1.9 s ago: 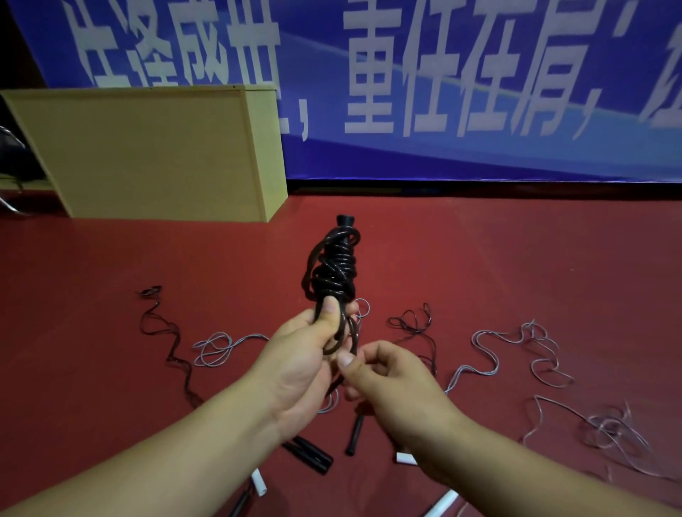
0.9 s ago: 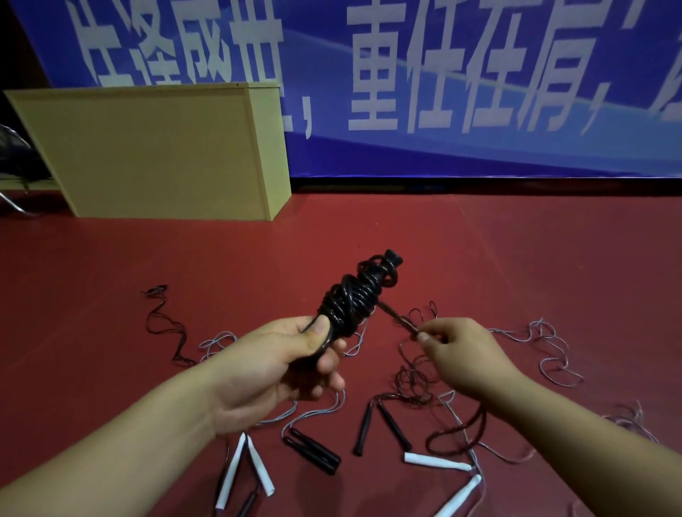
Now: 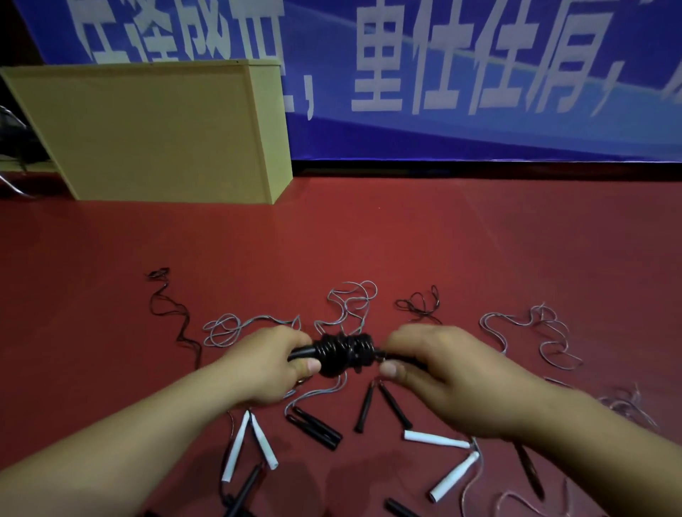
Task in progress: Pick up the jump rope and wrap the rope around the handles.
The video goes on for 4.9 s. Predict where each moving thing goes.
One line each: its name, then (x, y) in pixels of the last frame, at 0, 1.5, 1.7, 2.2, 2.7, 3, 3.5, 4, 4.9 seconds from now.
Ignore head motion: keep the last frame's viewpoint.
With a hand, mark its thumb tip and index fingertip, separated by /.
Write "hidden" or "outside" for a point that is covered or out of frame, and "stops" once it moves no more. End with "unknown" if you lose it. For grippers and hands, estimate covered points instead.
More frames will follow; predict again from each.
black jump rope with slim flared handles: (343, 353) (349, 301) (362, 332) (434, 413) (426, 384) (431, 396) (431, 327) (389, 345) (388, 369)
left hand: (315, 362)/(300, 371) (336, 312)/(311, 328) (348, 338)/(326, 335) (397, 388)/(399, 388) (381, 365)/(389, 356) (379, 366)/(391, 350) (422, 297)/(437, 304) (403, 271)/(421, 308) (412, 298)/(430, 335)
right hand: (378, 364)/(388, 380) (352, 375)/(375, 388) (363, 376)/(380, 386) (414, 313)/(413, 322) (393, 322)/(404, 363) (397, 337)/(395, 373) (440, 270)/(449, 304) (415, 311)/(425, 325) (445, 294)/(433, 288)

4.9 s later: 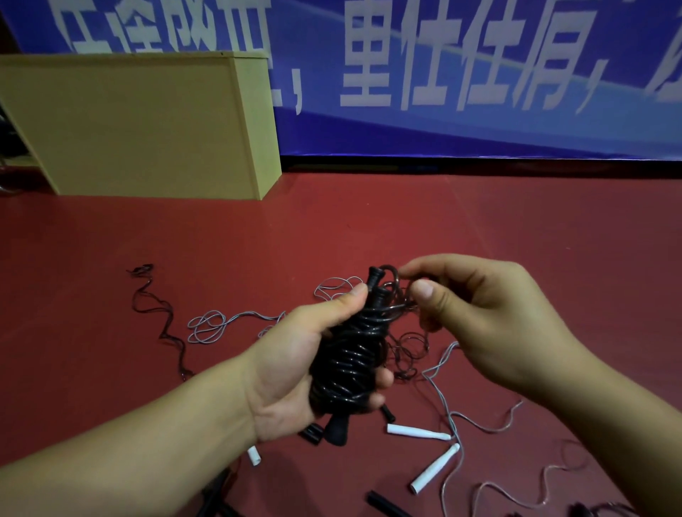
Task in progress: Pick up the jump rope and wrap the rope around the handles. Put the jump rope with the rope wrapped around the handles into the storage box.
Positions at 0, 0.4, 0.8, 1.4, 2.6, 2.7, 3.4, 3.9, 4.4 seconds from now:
black jump rope with slim flared handles: (352, 360) (362, 367) (346, 365) (352, 359) (348, 359) (347, 362) (341, 357) (248, 342) outside
left hand: (376, 290)/(395, 326) (366, 297)/(401, 320) (377, 283)/(391, 327) (372, 293)/(384, 318) (362, 291)/(383, 304) (365, 293)/(387, 306) (365, 297)/(372, 315) (286, 303)/(273, 311) (39, 455)/(38, 486)
right hand: (410, 286)/(399, 279) (414, 290)/(407, 276) (407, 294)/(391, 276) (396, 292)/(377, 289) (382, 302)/(367, 299) (382, 304)/(369, 304) (381, 293)/(366, 304) (322, 282)/(322, 309) (96, 428)/(78, 439)

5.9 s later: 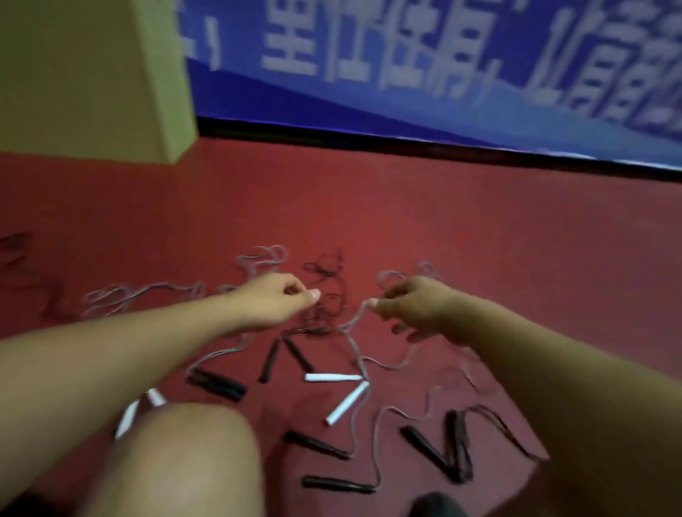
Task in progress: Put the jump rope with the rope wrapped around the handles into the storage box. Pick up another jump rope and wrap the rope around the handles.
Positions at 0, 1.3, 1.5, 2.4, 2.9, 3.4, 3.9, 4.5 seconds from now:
black jump rope with thick rounded handles: (450, 452) (431, 416) (417, 378) (223, 233) (179, 198) (268, 282) (275, 284) (224, 281)
left hand: (319, 292)/(307, 306) (403, 405)/(397, 414) (414, 369)/(406, 395) (254, 220)/(259, 234) (220, 218)/(218, 227) (292, 288)/(282, 300) (278, 289)/(286, 297) (230, 291)/(223, 307)
right hand: (365, 302)/(373, 313) (431, 421)/(441, 439) (419, 394)/(423, 407) (310, 342)/(305, 357) (295, 252)/(280, 267) (291, 220)/(293, 270) (306, 226)/(302, 261) (316, 284)/(355, 294)

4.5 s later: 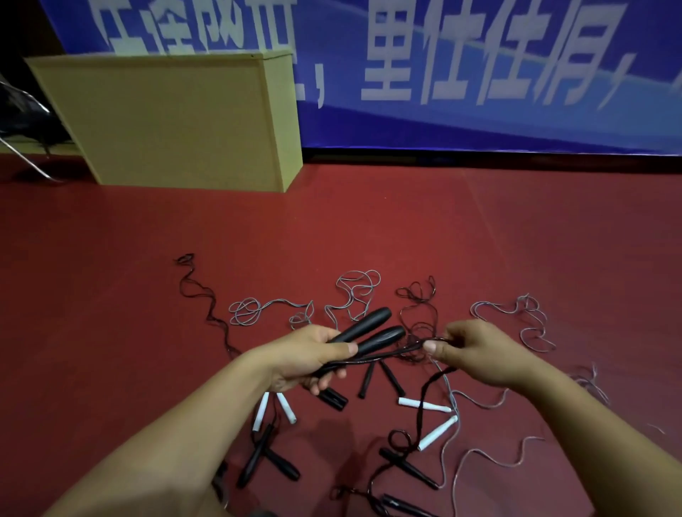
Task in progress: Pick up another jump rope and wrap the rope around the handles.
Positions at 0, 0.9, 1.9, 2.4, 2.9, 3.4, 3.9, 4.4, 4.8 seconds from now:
black jump rope with thick rounded handles: (357, 339) (350, 294) (336, 316) (345, 307) (410, 353) (353, 295) (354, 302) (410, 354) (412, 344)
left hand: (361, 347)/(355, 357) (355, 308)/(356, 317) (335, 325)/(325, 339) (345, 323)/(333, 325) (403, 367)/(388, 360) (352, 309)/(340, 313) (358, 313)/(344, 327) (404, 366)/(379, 362) (403, 362)/(392, 361)
right hand: (424, 346)/(457, 358) (368, 348)/(360, 344) (383, 338)/(402, 356) (382, 321)/(385, 335) (409, 317)/(416, 312) (374, 326)/(376, 334) (380, 315)/(379, 323) (406, 322)/(420, 319) (403, 323)/(423, 337)

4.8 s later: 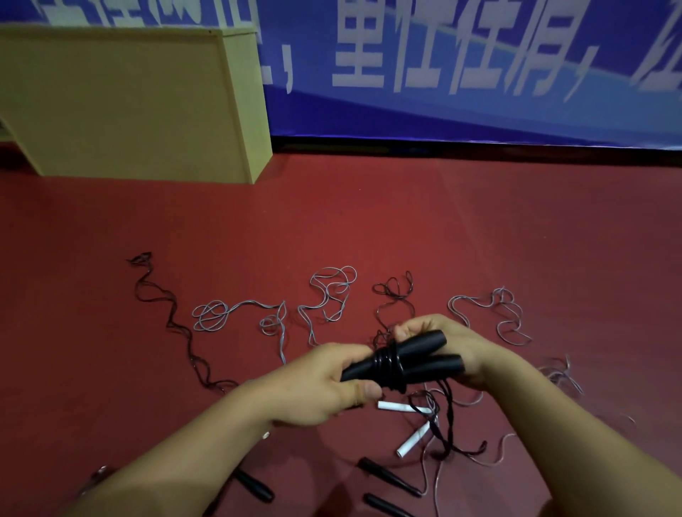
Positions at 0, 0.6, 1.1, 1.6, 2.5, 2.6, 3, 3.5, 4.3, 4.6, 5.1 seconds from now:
black jump rope with thick rounded handles: (394, 365) (329, 287) (318, 304) (365, 366) (386, 357) (380, 334) (308, 287) (306, 306) (397, 343) (376, 307) (326, 286)
left hand: (384, 387)/(371, 387) (326, 306)/(336, 308) (311, 321)/(307, 326) (347, 375)/(336, 364) (367, 379)/(370, 375) (364, 358)/(366, 354) (306, 301)/(305, 310) (301, 321)/(290, 330) (391, 366)/(377, 366) (370, 326)/(376, 331) (324, 298)/(327, 307)
right hand: (382, 340)/(405, 354) (374, 315)/(386, 336) (358, 345)/(378, 353) (368, 343)/(374, 336) (371, 314)/(384, 331) (370, 312)/(368, 340) (358, 331)/(370, 337) (361, 346)/(380, 350) (407, 286)/(414, 290) (394, 301)/(396, 307) (375, 325)/(375, 333)

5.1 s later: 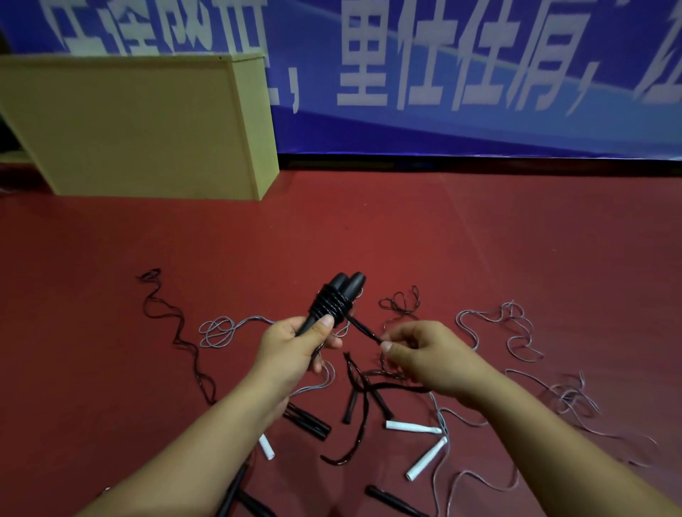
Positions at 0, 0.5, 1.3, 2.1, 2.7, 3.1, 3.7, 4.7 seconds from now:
black jump rope with thick rounded handles: (331, 305) (328, 315) (381, 386) (342, 308) (338, 327) (366, 384) (368, 396) (333, 283)
left hand: (329, 317)/(332, 325) (323, 332)/(318, 339) (366, 406)/(354, 400) (337, 336)/(333, 342) (327, 345)/(311, 347) (349, 394)/(339, 381) (344, 401)/(346, 387) (329, 314)/(332, 308)
right hand: (381, 344)/(380, 352) (388, 324)/(387, 331) (392, 344)/(400, 339) (354, 372)/(337, 359) (356, 367)/(350, 377) (368, 363)/(364, 357) (389, 369)/(401, 368) (369, 384)/(352, 369)

